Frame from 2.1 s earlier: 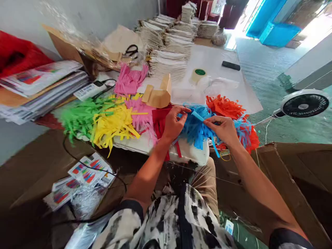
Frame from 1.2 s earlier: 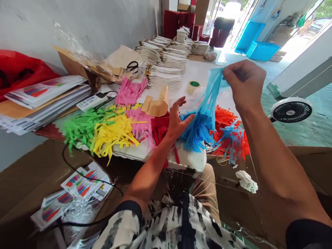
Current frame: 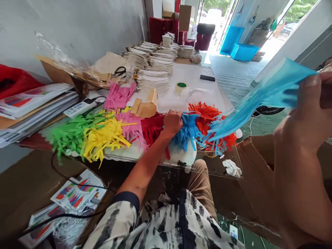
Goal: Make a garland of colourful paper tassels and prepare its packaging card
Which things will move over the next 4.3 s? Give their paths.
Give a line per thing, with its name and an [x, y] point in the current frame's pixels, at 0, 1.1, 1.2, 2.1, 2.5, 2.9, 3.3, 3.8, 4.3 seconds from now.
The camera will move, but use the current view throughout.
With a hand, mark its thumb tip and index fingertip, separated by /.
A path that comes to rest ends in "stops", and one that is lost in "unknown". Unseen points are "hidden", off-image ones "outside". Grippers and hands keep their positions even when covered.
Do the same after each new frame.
blue fringed tissue paper tassel: [267, 93] [211, 176] [211, 181] [196, 163] [196, 158] [194, 158] [193, 158] [193, 157] [196, 157]
left hand: [180, 119]/[183, 115] [225, 158]/[214, 158] [225, 163]/[214, 162] [201, 177]/[202, 156] [192, 170]/[196, 164] [184, 158]/[184, 159] [183, 152]/[180, 154] [185, 150]/[186, 146] [198, 172]/[201, 162]
right hand: [308, 80]/[311, 77] [242, 162]/[224, 147] [242, 165]/[217, 148] [201, 154]/[206, 152] [201, 175]/[198, 164] [203, 160]/[203, 162] [201, 155]/[206, 160] [200, 154]/[205, 157] [207, 161]/[201, 156]

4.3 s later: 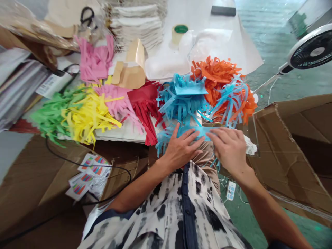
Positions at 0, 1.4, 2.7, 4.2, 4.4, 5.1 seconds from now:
blue fringed tissue paper tassel: [200, 133] [198, 135] [197, 131] [193, 131] stops
left hand: [201, 151]/[206, 139] [190, 141]/[191, 140] [191, 134]/[195, 134] [184, 130]/[180, 131] [183, 130]/[180, 131] [186, 134]/[191, 133]
right hand: [213, 138]/[206, 132] [210, 141]/[208, 141] [204, 131]/[207, 130] [202, 129]/[205, 131] [201, 128]/[205, 131] [203, 133]/[197, 134]

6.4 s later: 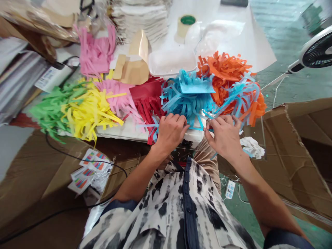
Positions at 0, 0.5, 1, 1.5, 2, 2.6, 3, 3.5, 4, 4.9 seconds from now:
blue fringed tissue paper tassel: [197, 129] [199, 143] [196, 146] [196, 147] [195, 165] [192, 152] [170, 136] [152, 126] [155, 131] [179, 147]
left hand: [188, 126]/[185, 124] [186, 145]/[195, 140] [187, 149]/[195, 147] [193, 154]/[198, 150] [213, 149]/[208, 145] [215, 123]/[204, 123] [186, 109]/[178, 108] [162, 98]/[165, 101] [167, 105]/[169, 109] [202, 131]/[203, 133]
right hand: [206, 129]/[208, 129] [209, 142]/[205, 141] [204, 152]/[197, 148] [203, 148]/[198, 148] [216, 131]/[209, 132] [205, 112]/[204, 113] [188, 62]/[187, 68] [174, 70]/[173, 71] [170, 74]/[173, 76] [207, 127]/[204, 129]

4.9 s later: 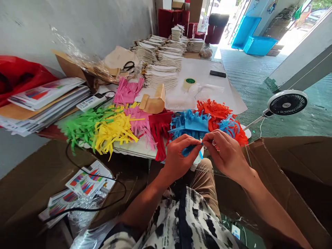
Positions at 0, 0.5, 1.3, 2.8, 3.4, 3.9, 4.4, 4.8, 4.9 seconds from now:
blue fringed tissue paper tassel: [190, 152] [190, 152] [197, 156] [224, 120] [213, 123] stops
left hand: [203, 145]/[204, 146] [205, 147]/[202, 146] [205, 152]/[203, 152] [153, 120]/[148, 117] [153, 117]/[152, 118] [149, 117]/[149, 119] [150, 120]/[150, 121] stops
right hand: [206, 142]/[204, 144] [208, 145]/[208, 146] [206, 151]/[205, 149] [218, 132]/[213, 127] [210, 126]/[209, 125] [188, 124]/[189, 126] [243, 169]/[244, 175] [185, 131]/[189, 130] [166, 123]/[168, 118]

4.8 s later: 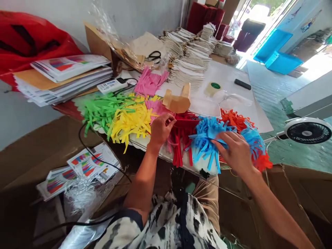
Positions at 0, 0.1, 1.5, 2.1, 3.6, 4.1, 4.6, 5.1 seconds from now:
red fringed tissue paper sheet: [183, 129] [182, 129] [179, 128] [180, 128] hidden [251, 175] [243, 212] [216, 177]
left hand: [175, 120]/[175, 122] [175, 120]/[175, 122] [173, 122]/[176, 120] [173, 123]/[177, 120] [180, 116]/[184, 108] [273, 184]/[265, 180] [266, 211]/[246, 199] [223, 179]/[221, 161]
right hand: [213, 141]/[215, 140] [191, 127]/[193, 122] [183, 117]/[182, 118] [184, 115]/[183, 117] unknown

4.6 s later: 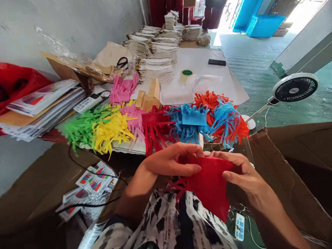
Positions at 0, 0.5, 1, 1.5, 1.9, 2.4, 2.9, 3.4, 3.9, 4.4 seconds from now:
red fringed tissue paper sheet: [206, 181] [197, 157] [197, 152] [193, 151] [192, 151] [197, 150] [198, 151] [191, 151] [192, 150] [198, 150]
left hand: [206, 173]/[197, 168] [195, 159]/[192, 142] [190, 165]/[195, 156] [183, 151]/[182, 152] [182, 149]/[180, 151] [194, 157]/[200, 153] [197, 165]/[202, 160] [179, 149]/[176, 152] [183, 158]/[186, 153] [193, 156]/[195, 153]
right hand: [223, 173]/[214, 170] [200, 148]/[205, 147] [200, 169]/[197, 155] [203, 152]/[206, 159] [202, 149]/[207, 156] [201, 150]/[207, 155] [207, 164]/[201, 157] [203, 159]/[202, 159] [203, 158]/[203, 158] [204, 156]/[202, 155]

